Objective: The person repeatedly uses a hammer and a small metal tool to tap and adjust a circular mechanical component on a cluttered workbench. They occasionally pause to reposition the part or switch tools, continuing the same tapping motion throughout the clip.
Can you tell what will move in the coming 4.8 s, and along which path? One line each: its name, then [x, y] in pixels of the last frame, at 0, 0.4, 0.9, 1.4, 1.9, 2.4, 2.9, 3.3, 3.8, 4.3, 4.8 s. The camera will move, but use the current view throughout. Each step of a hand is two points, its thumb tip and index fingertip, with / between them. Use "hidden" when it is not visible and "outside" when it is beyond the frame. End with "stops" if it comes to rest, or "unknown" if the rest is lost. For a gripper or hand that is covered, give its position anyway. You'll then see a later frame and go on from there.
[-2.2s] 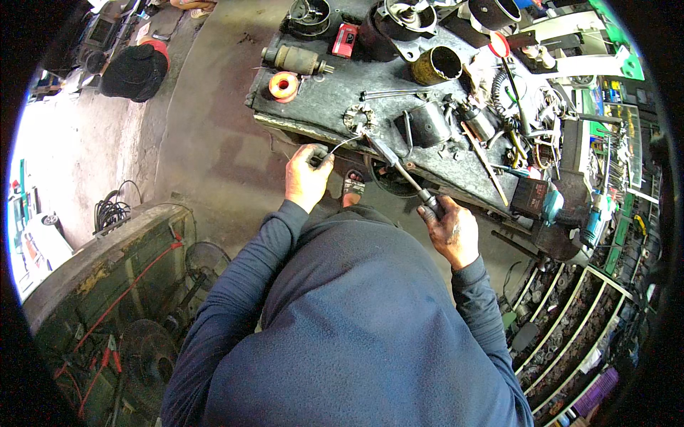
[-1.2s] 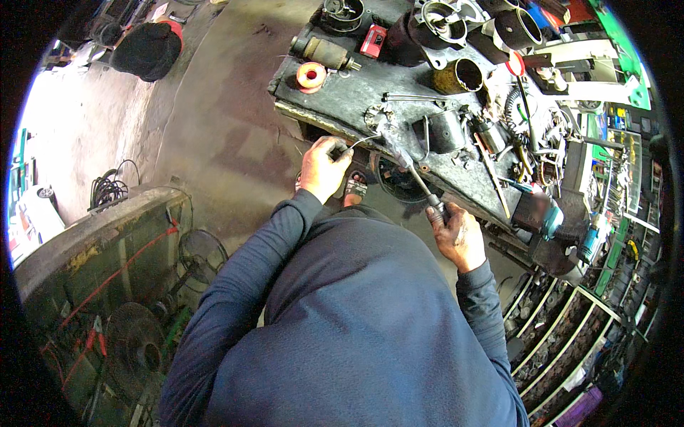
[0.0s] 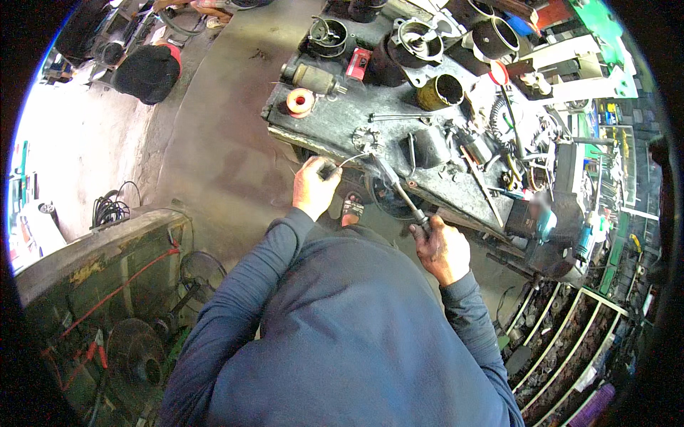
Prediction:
right hand: [416, 233]/[431, 229] [417, 226]/[432, 233] [417, 227]/[434, 233] [414, 229]/[431, 232] [417, 227]/[434, 227] [423, 226]/[435, 222] [425, 221]/[439, 215] stops

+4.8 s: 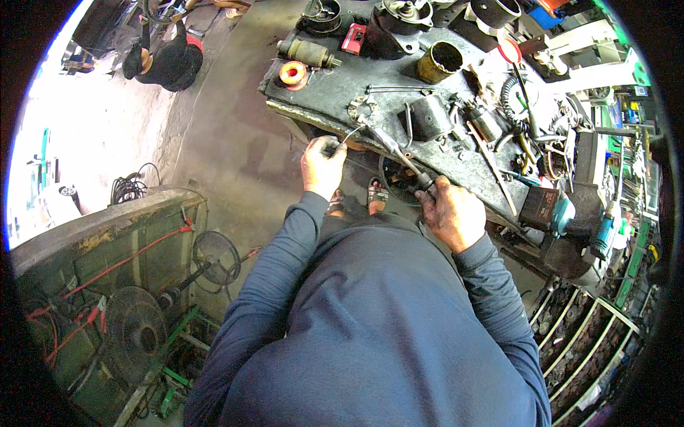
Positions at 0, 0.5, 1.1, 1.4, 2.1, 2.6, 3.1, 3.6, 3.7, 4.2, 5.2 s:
large soldering iron: [404, 159] [403, 161] [407, 164] [408, 162] [410, 161] [410, 161] [411, 161] [412, 161] [412, 161] [414, 159] [418, 160]
coil of solder wire: [331, 147] [336, 145] [339, 143] [341, 140] [344, 140] [345, 138] [346, 138] [349, 135] stops
left hand: [342, 148]/[335, 145] [346, 145]/[339, 143] [350, 145]/[342, 145] [351, 142]/[344, 142] [353, 142]/[346, 141] [355, 141]/[348, 140] [356, 141]/[348, 138] [358, 138]/[350, 137] stops

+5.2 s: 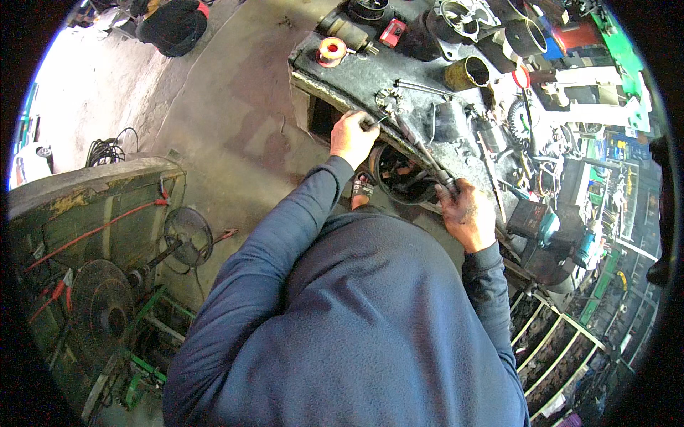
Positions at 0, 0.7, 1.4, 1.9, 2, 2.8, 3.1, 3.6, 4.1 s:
large soldering iron: [430, 158] [460, 177] [551, 98] [542, 48] [543, 46] [540, 65] stops
coil of solder wire: [368, 124] [288, 154] [237, 183] [228, 176] [230, 176] [249, 136] [240, 118] [361, 136] [249, 126]
left hand: [376, 126]/[368, 124] [294, 156]/[297, 152] [242, 176]/[240, 179] [234, 168]/[234, 173] [236, 168]/[236, 172] [262, 137]/[258, 138] [253, 120]/[247, 124] [360, 131]/[363, 136] [265, 124]/[264, 123]
right hand: [438, 188]/[455, 196] [468, 216]/[474, 219] [533, 125]/[519, 126] [531, 53]/[522, 58] [532, 53]/[523, 58] [437, 203]/[439, 200] [366, 255]/[372, 250] [360, 158]/[361, 146] [386, 170]/[386, 150]

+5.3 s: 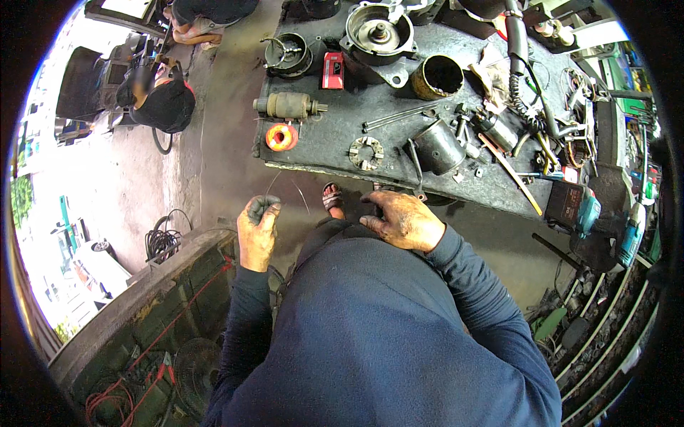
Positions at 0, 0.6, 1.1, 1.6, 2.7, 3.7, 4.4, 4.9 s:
coil of solder wire: [260, 207] [263, 216] [266, 215] [268, 214] [273, 212] [273, 214] [265, 214] [252, 218]
left hand: [276, 204]/[275, 203] [279, 214]/[280, 212] [282, 214]/[283, 211] [284, 213]/[285, 210] [290, 211]/[289, 208] [290, 214]/[290, 211] [280, 213]/[280, 210] [265, 219]/[266, 215]
right hand: [363, 222]/[366, 201] [369, 226]/[370, 202] [368, 225]/[370, 200] [368, 221]/[373, 201] [372, 220]/[374, 196] [370, 219]/[373, 197] [397, 163]/[392, 147] [382, 149]/[362, 143]

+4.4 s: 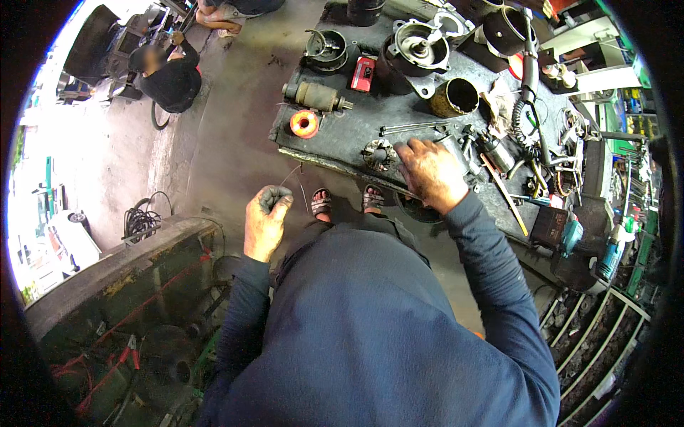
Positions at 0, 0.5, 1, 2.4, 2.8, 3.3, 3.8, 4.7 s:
coil of solder wire: [271, 197] [253, 202] [247, 196] [271, 180] [320, 168] [338, 160] [344, 157] [338, 183]
left hand: [287, 199]/[287, 197] [267, 204]/[269, 200] [261, 196]/[263, 193] [286, 183]/[285, 179] [332, 174]/[330, 170] [343, 164]/[338, 145] [344, 163]/[349, 142] [348, 178]/[340, 164]
right hand: [407, 169]/[404, 153] [393, 154]/[374, 146] [393, 155]/[377, 146] [386, 204]/[401, 197] [416, 239]/[426, 230] [441, 228]/[448, 219] [444, 235]/[452, 224] [442, 235]/[450, 227]

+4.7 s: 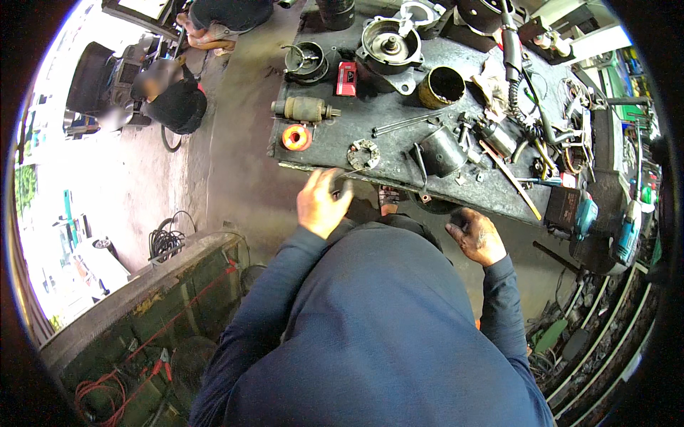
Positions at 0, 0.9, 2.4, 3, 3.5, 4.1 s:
coil of solder wire: [339, 188] [269, 229] [321, 181] [329, 189] [342, 186] [337, 181]
orange wire spool: [296, 138] [359, 124] [370, 109] stops
left hand: [348, 182]/[338, 170] [278, 225]/[275, 221] [340, 185]/[338, 177] [347, 193]/[345, 187] [361, 192]/[361, 185] [346, 188]/[336, 168]
right hand: [449, 229]/[458, 220] [364, 132]/[372, 121] [340, 183]/[337, 175] [356, 197]/[358, 185] [376, 200]/[375, 184] [390, 196]/[392, 192]

